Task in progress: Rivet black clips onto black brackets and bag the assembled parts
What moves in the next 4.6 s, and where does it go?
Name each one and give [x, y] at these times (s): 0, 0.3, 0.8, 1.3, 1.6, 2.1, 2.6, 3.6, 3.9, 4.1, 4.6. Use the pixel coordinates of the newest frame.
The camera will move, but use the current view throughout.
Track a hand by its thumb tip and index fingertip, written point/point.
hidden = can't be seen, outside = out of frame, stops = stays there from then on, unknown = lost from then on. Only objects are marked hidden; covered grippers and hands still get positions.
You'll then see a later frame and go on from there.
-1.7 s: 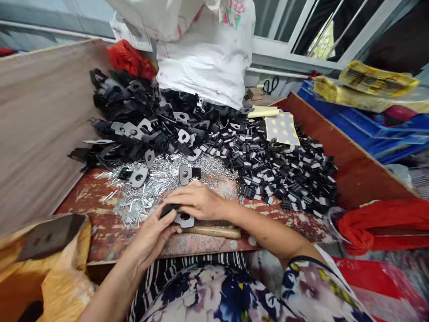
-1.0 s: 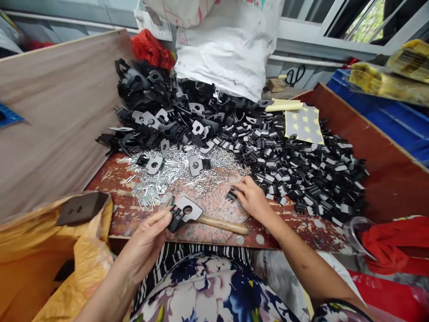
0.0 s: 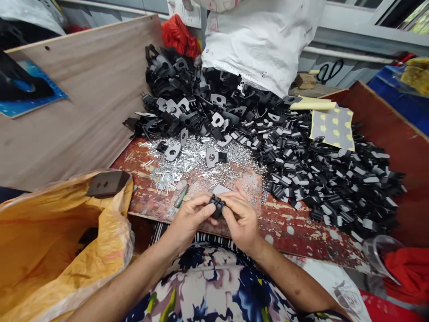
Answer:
small hammer with wooden handle and green head: [182, 195] [182, 195] [182, 195] [182, 195] [182, 195] [182, 195] [182, 195] [185, 206] [185, 211] [199, 201] [214, 204]
black bracket with round hole: [219, 199] [210, 195] [220, 199] [208, 201] [197, 198] [196, 196] [181, 210] [161, 219] [160, 223] [143, 232] hidden
black bracket with round hole: [213, 157] [213, 157] [213, 157] [213, 157] [213, 157] [213, 157] [213, 157] [213, 157] [213, 157] [213, 157] [214, 147]
small black clip: [219, 209] [206, 204] [218, 207] [201, 208] [187, 206] [190, 210] [176, 220] hidden hidden hidden hidden
left hand: [218, 207]/[220, 208] [207, 206]/[207, 210] [220, 204]/[216, 210] [205, 205]/[198, 214] [188, 196]/[190, 202] [190, 194]/[193, 202] [171, 219]/[178, 211] [153, 211]/[159, 224] [154, 211]/[159, 225] [128, 220]/[135, 218] [140, 226]/[142, 209]
right hand: [223, 208]/[211, 199] [232, 187]/[223, 186] [230, 190]/[228, 193] [227, 185]/[226, 194] [226, 189]/[222, 190] [197, 202]/[194, 207] [190, 212]/[185, 220] [207, 219]/[192, 204] [204, 221]/[193, 207] [210, 206]/[202, 199] [222, 157]/[215, 160]

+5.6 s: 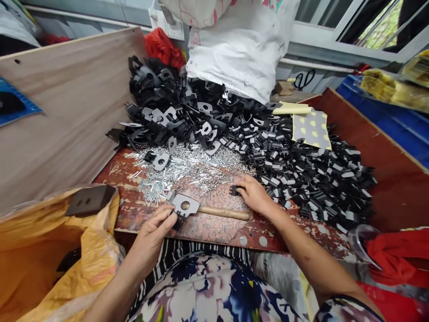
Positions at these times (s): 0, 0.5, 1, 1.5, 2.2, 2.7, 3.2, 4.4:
black bracket with round hole: [183, 207] [204, 213] [202, 211] [195, 204] [206, 205] [199, 207] [191, 207] [191, 212]
small black clip: [235, 190] [229, 190] [200, 222] [192, 215] [207, 221] [191, 216] [180, 217] [189, 226]
left hand: [178, 213]/[178, 223] [200, 223]/[198, 231] [200, 219]/[203, 223] [194, 215]/[193, 219] [209, 226]/[205, 232] [200, 217]/[187, 228] [187, 212]/[176, 225] [201, 230]/[190, 238]
right hand: [241, 187]/[234, 185] [231, 191]/[222, 189] [208, 213]/[194, 210] [226, 180]/[223, 180] [218, 223]/[221, 217] [229, 181]/[224, 187] [230, 205]/[229, 208] [208, 224]/[208, 226]

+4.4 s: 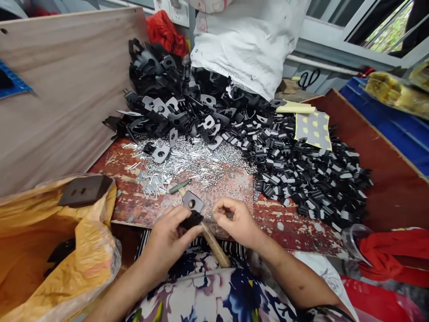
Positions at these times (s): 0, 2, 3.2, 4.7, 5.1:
black bracket with round hole: [192, 207] hidden [185, 214] [177, 208] [174, 204]
small black clip: [192, 220] hidden [174, 224] [172, 222] hidden
right hand: [211, 218]/[211, 221] [379, 250]/[373, 248] [242, 173]/[235, 169] [181, 209]/[183, 216] [175, 215]/[173, 222]

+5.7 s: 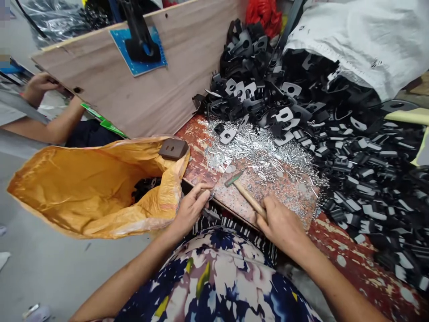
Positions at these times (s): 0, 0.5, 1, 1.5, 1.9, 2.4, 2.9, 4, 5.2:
small hammer with wooden handle and green head: [247, 195] [230, 196] [233, 193] [254, 204] stops
black bracket with round hole: [210, 208] [208, 199] [208, 201] hidden hidden hidden hidden hidden hidden
black bracket with round hole: [227, 135] [227, 135] [227, 135] [227, 135] [224, 126] [234, 183] [230, 180] [247, 198] [269, 192]
small black clip: hidden hidden hidden hidden hidden hidden [304, 177] [294, 201] [266, 203]
left hand: [207, 191]/[212, 190] [206, 186]/[207, 200] [209, 187]/[209, 196] [157, 181]/[157, 181] [206, 181]/[208, 181] [231, 183]/[231, 181] [230, 182]/[225, 177] [246, 197]/[243, 195] [274, 203]/[272, 206]
right hand: [261, 213]/[264, 212] [255, 212]/[245, 194] [250, 207]/[243, 193] [244, 159]/[236, 161] [229, 133]/[225, 132] [277, 179]/[263, 174] [310, 173]/[297, 170] [324, 219]/[316, 216] [276, 208]/[267, 194]

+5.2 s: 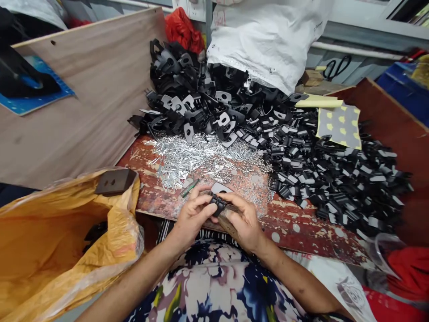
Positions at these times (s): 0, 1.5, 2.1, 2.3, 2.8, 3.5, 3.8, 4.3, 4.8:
black bracket with round hole: [219, 196] [219, 200] [201, 198] [198, 195] [188, 194] [188, 193] [188, 193] [194, 206] [198, 204]
small black clip: [219, 207] [209, 207] [196, 206] [194, 205] [190, 204] [191, 203] [193, 207] [196, 213] [197, 213]
left hand: [220, 206]/[222, 209] [214, 208]/[207, 216] [196, 197]/[197, 202] [194, 192]/[197, 198] [189, 196]/[191, 194] [187, 195]/[188, 197] [190, 195]/[190, 202] [192, 197]/[197, 206] [193, 198]/[198, 202]
right hand: [226, 209]/[215, 199] [252, 171]/[251, 172] [249, 166]/[241, 162] [216, 192]/[209, 192] [191, 215]/[184, 220] [196, 210]/[185, 219] [199, 204]/[188, 207] [204, 197]/[207, 197] [214, 190]/[213, 189]

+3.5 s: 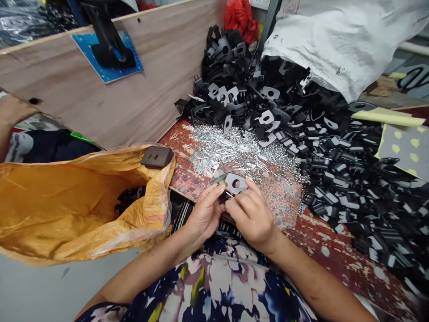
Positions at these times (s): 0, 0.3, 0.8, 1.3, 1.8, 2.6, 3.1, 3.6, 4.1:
small hammer with wooden handle and green head: [219, 179] [219, 179] [219, 179] [219, 179] [219, 179] [219, 179] [219, 179] [219, 179] [236, 200]
black bracket with round hole: [235, 185] [234, 185] [235, 199] [239, 198] [243, 197] [255, 208] [241, 225] [192, 223] [197, 211]
small black clip: [226, 195] [227, 199] [228, 205] [229, 205] [232, 205] [231, 215] [230, 221] hidden hidden
left hand: [227, 186]/[226, 189] [230, 187]/[227, 194] [231, 190]/[232, 199] [232, 190]/[233, 196] [234, 193]/[232, 195] [248, 211]/[242, 216] [235, 232]/[227, 212] [196, 202]/[195, 205] [197, 196]/[200, 199]
right hand: [234, 203]/[223, 209] [238, 198]/[227, 198] [245, 192]/[246, 193] [254, 188]/[252, 187] [315, 240]/[309, 240] [249, 225]/[241, 225] [268, 241]/[260, 237] [292, 240]/[289, 246] [250, 207]/[256, 205]

